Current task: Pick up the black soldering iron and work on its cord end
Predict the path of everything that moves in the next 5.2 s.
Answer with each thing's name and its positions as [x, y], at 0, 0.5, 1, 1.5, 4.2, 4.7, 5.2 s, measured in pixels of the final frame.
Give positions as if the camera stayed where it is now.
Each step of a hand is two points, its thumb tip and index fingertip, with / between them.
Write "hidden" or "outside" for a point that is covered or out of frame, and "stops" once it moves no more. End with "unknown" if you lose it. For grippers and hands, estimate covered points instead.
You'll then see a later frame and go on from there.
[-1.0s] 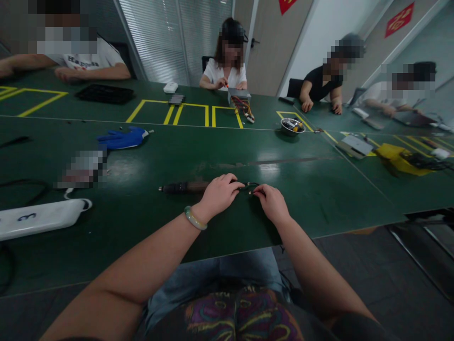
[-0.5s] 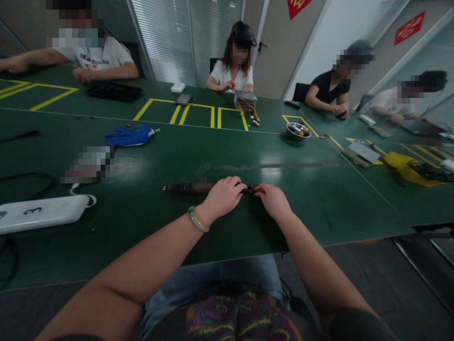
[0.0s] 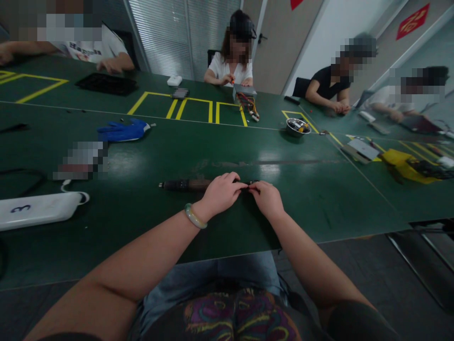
black soldering iron with cord: [203, 185] [202, 184] [203, 185] [203, 185] [362, 184] hidden hidden
left hand: [241, 191]/[247, 185] [241, 191]/[247, 186] [241, 190]/[247, 185] [242, 190]/[250, 176] [239, 212]/[242, 219] stops
right hand: [251, 189]/[248, 188] [252, 190]/[249, 189] [252, 187]/[249, 175] [250, 186]/[245, 183] [354, 193]/[383, 197] unknown

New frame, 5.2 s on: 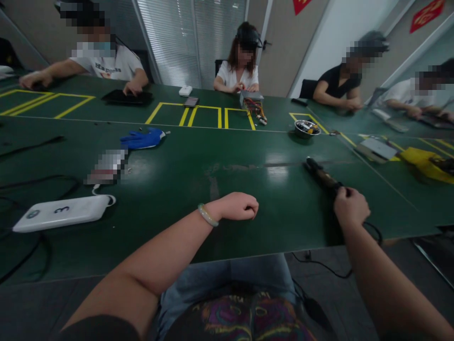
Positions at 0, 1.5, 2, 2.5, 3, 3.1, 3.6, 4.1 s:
black soldering iron with cord: hidden [219, 179] [213, 176] [211, 185] stops
left hand: [253, 213]/[253, 218] [242, 186]/[244, 172] [237, 182]/[237, 168] [250, 190]/[246, 182] [251, 188]/[254, 184] [250, 190]/[254, 186] stops

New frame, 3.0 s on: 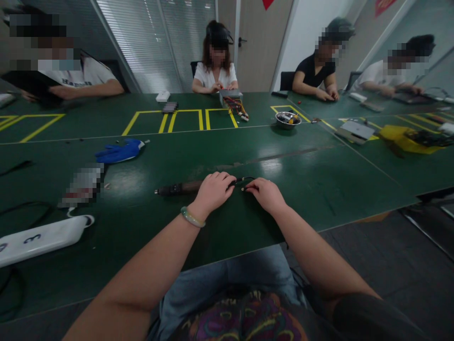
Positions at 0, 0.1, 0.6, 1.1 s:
right hand: [249, 188]/[247, 188] [249, 188]/[247, 188] [245, 187]/[243, 187] [243, 186]/[241, 181]

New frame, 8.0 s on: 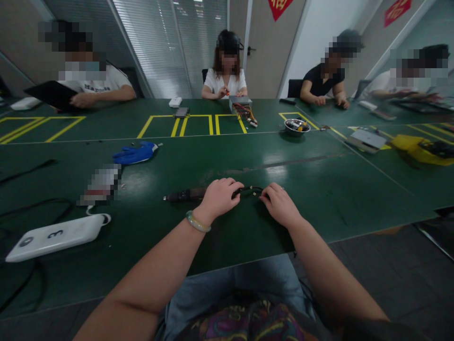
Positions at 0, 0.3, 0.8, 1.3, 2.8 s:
right hand: [262, 197]/[263, 197] [259, 197]/[260, 197] [258, 197]/[259, 197] [255, 196]/[254, 196] [248, 191]/[245, 190]

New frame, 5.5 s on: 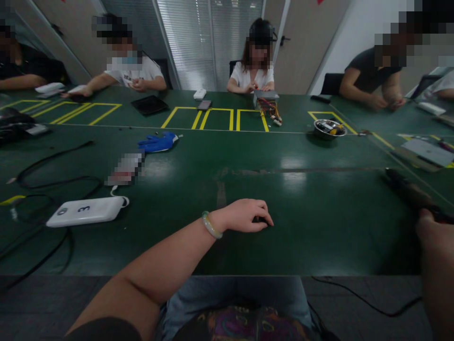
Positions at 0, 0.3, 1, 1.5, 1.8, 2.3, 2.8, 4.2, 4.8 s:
black soldering iron with cord: hidden [369, 188] [209, 187] [209, 187] [210, 188] [208, 189] [213, 189] [215, 198] [215, 197]
left hand: [266, 227]/[274, 226] [266, 228]/[274, 227] [245, 181]/[248, 163] [250, 192]/[253, 182] [250, 193]/[253, 187] [249, 190]/[241, 182] [254, 193]/[249, 181] [256, 199]/[258, 195] [258, 199]/[259, 195]

